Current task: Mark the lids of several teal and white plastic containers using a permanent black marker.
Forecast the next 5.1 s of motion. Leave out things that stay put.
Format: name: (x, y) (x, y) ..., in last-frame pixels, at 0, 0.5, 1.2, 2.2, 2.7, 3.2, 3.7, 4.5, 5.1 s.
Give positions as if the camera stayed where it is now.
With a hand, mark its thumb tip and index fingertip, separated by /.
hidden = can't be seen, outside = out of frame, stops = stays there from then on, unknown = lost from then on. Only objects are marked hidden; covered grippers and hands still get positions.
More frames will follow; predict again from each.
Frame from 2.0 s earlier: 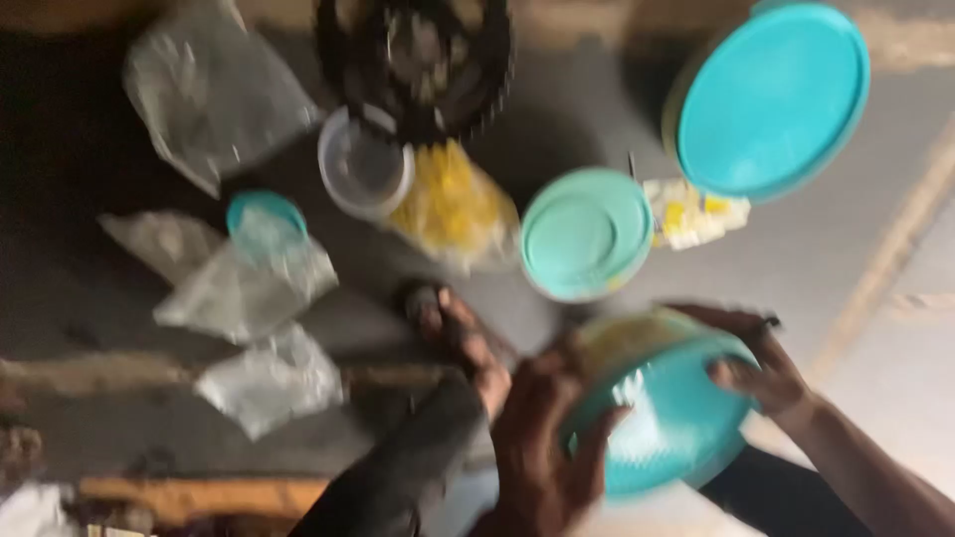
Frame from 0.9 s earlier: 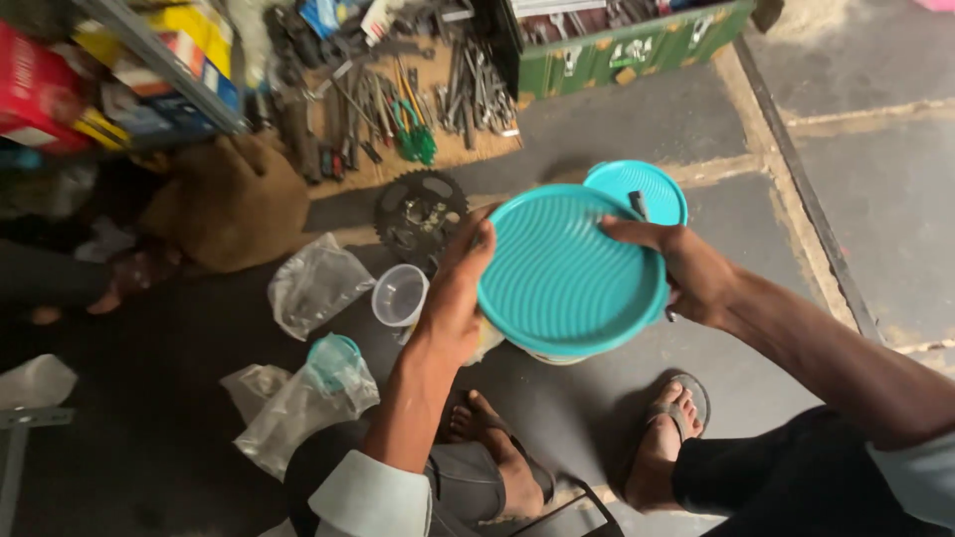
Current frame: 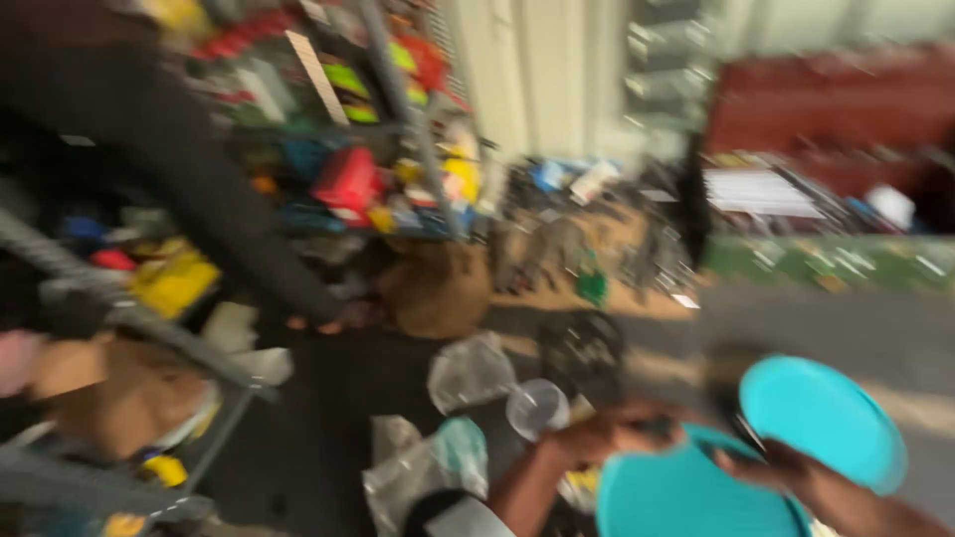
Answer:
translucent plastic container of yellow packets: (701, 500) (674, 388) (673, 386) (694, 425) (688, 426) (697, 436) (689, 438) (705, 472) (729, 459)
teal ribbed lid: (701, 495) (672, 381) (670, 379) (685, 395) (673, 394) (669, 401) (667, 399) (707, 452) (658, 416)
black permanent marker: (751, 436) (740, 342) (750, 366) (751, 425) (747, 431) (756, 443) (761, 428) (771, 461) (796, 442)
left hand: (670, 447)/(686, 428) (613, 370)/(614, 363) (590, 344)/(602, 366) (614, 361)/(625, 369) (611, 364)/(653, 387) (606, 359)/(642, 380) (596, 366)/(621, 384) (638, 409)/(641, 408) (588, 400)/(594, 394)
right hand: (727, 464)/(746, 454) (724, 376)/(718, 350) (723, 387)/(700, 360) (709, 433)/(739, 403) (698, 441)/(723, 409) (710, 456)/(745, 417) (722, 430)/(720, 425) (739, 459)/(744, 453) (761, 442)/(754, 451)

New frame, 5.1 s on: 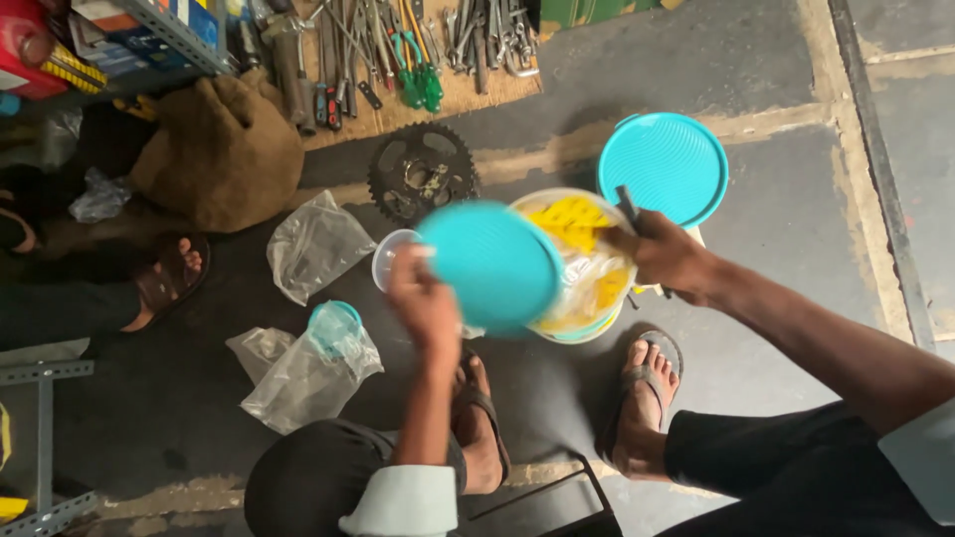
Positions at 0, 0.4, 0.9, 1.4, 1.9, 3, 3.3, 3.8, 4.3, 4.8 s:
translucent plastic container of yellow packets: (577, 261) (569, 253) (547, 266) (544, 263) (558, 277) stops
teal ribbed lid: (488, 265) (471, 249) (590, 329) (590, 329) hidden hidden hidden hidden hidden hidden
black permanent marker: (634, 221) (658, 210) (673, 203) (634, 232) (589, 333) (585, 288) (627, 232) (608, 285) (665, 229) (585, 309)
left hand: (421, 260)/(427, 249) (458, 278)/(470, 255) (507, 287)/(503, 259) (500, 282)/(503, 253) (509, 282)/(513, 262) (505, 286)/(511, 268) stops
right hand: (603, 235)/(598, 242) (621, 219)/(607, 223) (609, 228)/(624, 185) (616, 253)/(576, 237) (614, 319)/(570, 303) (568, 331)/(557, 299) (612, 250)/(602, 235) (592, 305)/(581, 254) (620, 260)/(610, 223) (575, 323)/(558, 290)

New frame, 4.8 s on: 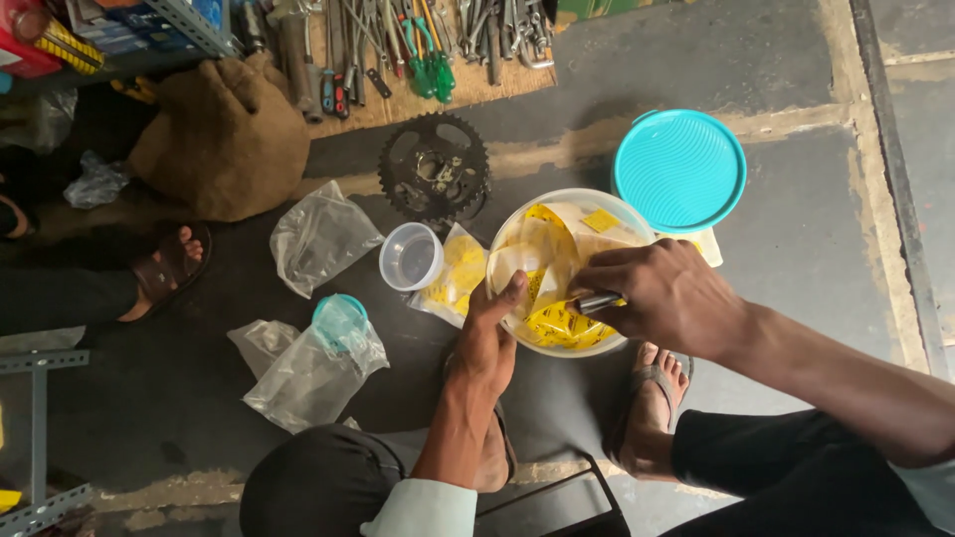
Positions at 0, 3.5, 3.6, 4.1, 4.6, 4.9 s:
translucent plastic container of yellow packets: (571, 273) (554, 231) (557, 227) (554, 223) (568, 241) (570, 286)
teal ribbed lid: hidden (551, 228) (554, 224) (538, 226) (561, 241) (564, 281)
left hand: (517, 280)/(522, 257) (475, 199)/(470, 189) (476, 196)/(474, 181) (479, 221)/(483, 176) (488, 229)/(492, 206) (510, 275)/(501, 250)
right hand: (589, 317)/(572, 283) (685, 181)/(678, 167) (660, 191)/(654, 176) (655, 162)/(646, 160) (649, 182)/(652, 170) (631, 224)/(623, 228)

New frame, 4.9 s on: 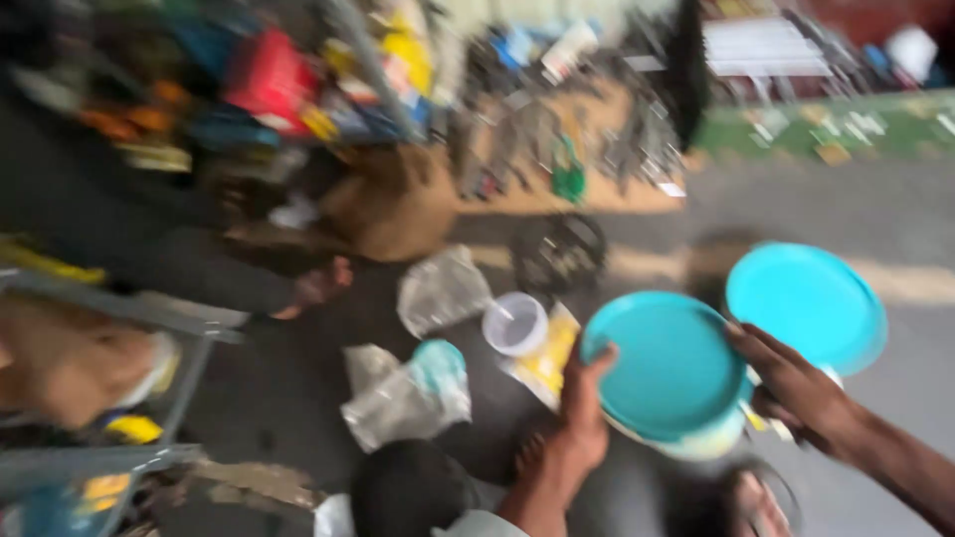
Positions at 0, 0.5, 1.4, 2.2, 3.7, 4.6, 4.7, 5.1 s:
translucent plastic container of yellow packets: (667, 376) (680, 367) (685, 367) (675, 367) (668, 389) (672, 374) (668, 370) (651, 353)
teal ribbed lid: (664, 365) (684, 354) (693, 361) (677, 360) (652, 404) (673, 369) (669, 365) (651, 349)
black permanent marker: hidden (799, 396) (805, 405) (805, 421) hidden (775, 371) (771, 365) (761, 353)
left hand: (613, 348)/(607, 327) (611, 334)/(615, 306) (625, 345)/(619, 301) (593, 326)/(609, 292) (591, 324)/(615, 318) (609, 349)/(610, 309) (608, 346)/(606, 301) (594, 333)/(583, 292)
right hand: (738, 333)/(730, 337) (757, 316)/(730, 306) (749, 346)/(731, 311) (746, 354)/(731, 364) (706, 411)/(705, 352) (734, 346)/(727, 319) (733, 361)/(730, 310) (722, 358)/(717, 333)

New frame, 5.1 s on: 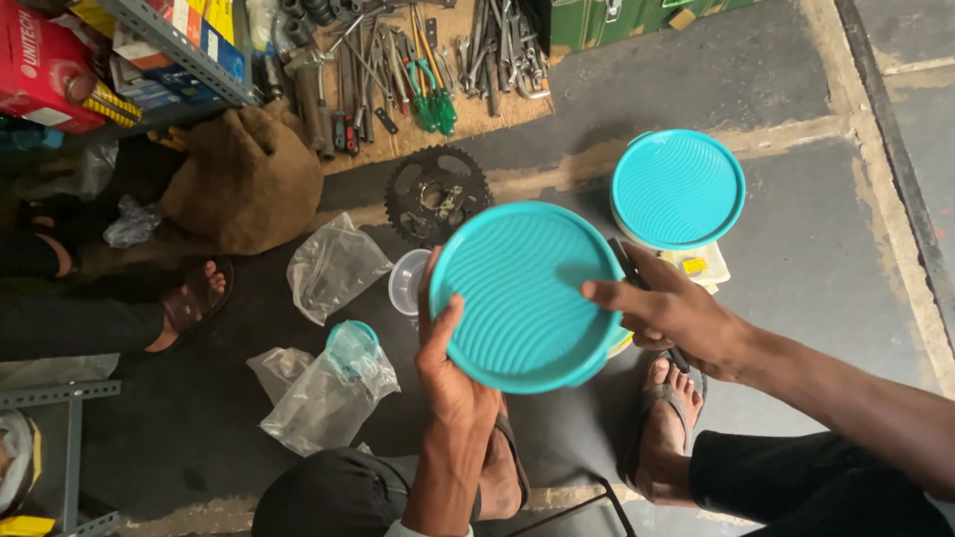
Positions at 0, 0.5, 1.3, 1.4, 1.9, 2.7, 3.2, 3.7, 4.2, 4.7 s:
translucent plastic container of yellow packets: (527, 301) (518, 296) (569, 335) (571, 336) (570, 330) (572, 329) (580, 344) (552, 310) (539, 307) (546, 305)
teal ribbed lid: (527, 297) (516, 292) (569, 334) (571, 336) (572, 327) (572, 326) (580, 353) (540, 361) (528, 366) (529, 355)
black permanent marker: (631, 272) (616, 281) (639, 257) (638, 256) (629, 249) (658, 232) (636, 281) (621, 318) (609, 339) (607, 333)
left hand: (459, 301)/(444, 253) (450, 300)/(432, 258) (476, 315)/(491, 269) (479, 317)/(493, 271) (491, 313)/(508, 285) (493, 317)/(493, 279) (481, 309)/(508, 302) (443, 314)/(471, 291) (426, 328)/(469, 291) (442, 315)/(474, 301)
right hand: (593, 291)/(591, 257) (578, 316)/(584, 267) (615, 284)/(638, 249) (618, 283)/(635, 244) (609, 254)/(632, 281) (616, 265)/(631, 240) (602, 301)/(595, 260) (582, 371)/(590, 265) (598, 399)/(572, 367) (565, 393)/(608, 271)

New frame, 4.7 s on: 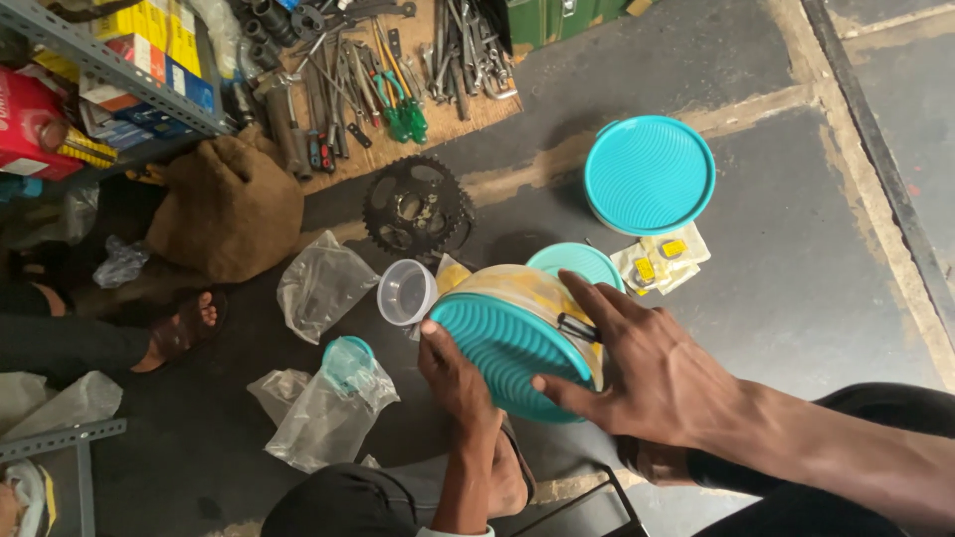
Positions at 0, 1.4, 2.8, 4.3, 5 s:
translucent plastic container of yellow packets: (522, 306) (536, 322) (544, 335) (395, 472) (391, 445)
teal ribbed lid: (510, 357) (526, 324) (514, 301) (393, 465) (389, 439)
black permanent marker: (580, 328) (578, 229) (620, 266) (512, 458) (523, 477)
left hand: (422, 325)/(455, 307) (427, 305)/(453, 282) (458, 312)/(461, 276) (308, 482)/(300, 415) (333, 398)/(306, 384)
right hand: (544, 392)/(577, 267) (537, 283)/(585, 258) (572, 295)/(571, 286) (518, 406)/(441, 441) (497, 443)/(442, 448)

